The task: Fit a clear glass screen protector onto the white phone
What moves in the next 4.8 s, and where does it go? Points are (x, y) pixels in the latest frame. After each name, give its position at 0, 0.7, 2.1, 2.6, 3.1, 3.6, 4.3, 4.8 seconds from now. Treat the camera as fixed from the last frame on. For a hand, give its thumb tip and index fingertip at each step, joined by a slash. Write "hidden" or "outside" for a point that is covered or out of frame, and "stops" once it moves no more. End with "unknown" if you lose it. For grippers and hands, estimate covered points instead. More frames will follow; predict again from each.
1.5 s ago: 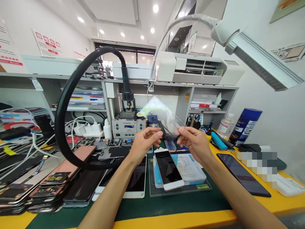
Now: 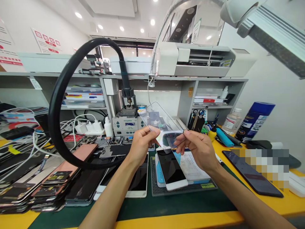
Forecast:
left hand: (160, 131)/(160, 135) (157, 126)/(159, 133) (159, 126)/(160, 131) (154, 123)/(157, 127) (168, 134)/(167, 133) (158, 126)/(160, 130) (156, 125)/(160, 127) (152, 122)/(160, 126)
right hand: (184, 131)/(177, 140) (178, 134)/(177, 131) (180, 132)/(181, 136) (172, 138)/(171, 141) (174, 136)/(173, 138) (175, 137)/(174, 141) (176, 137)/(175, 136) (175, 138)/(175, 137)

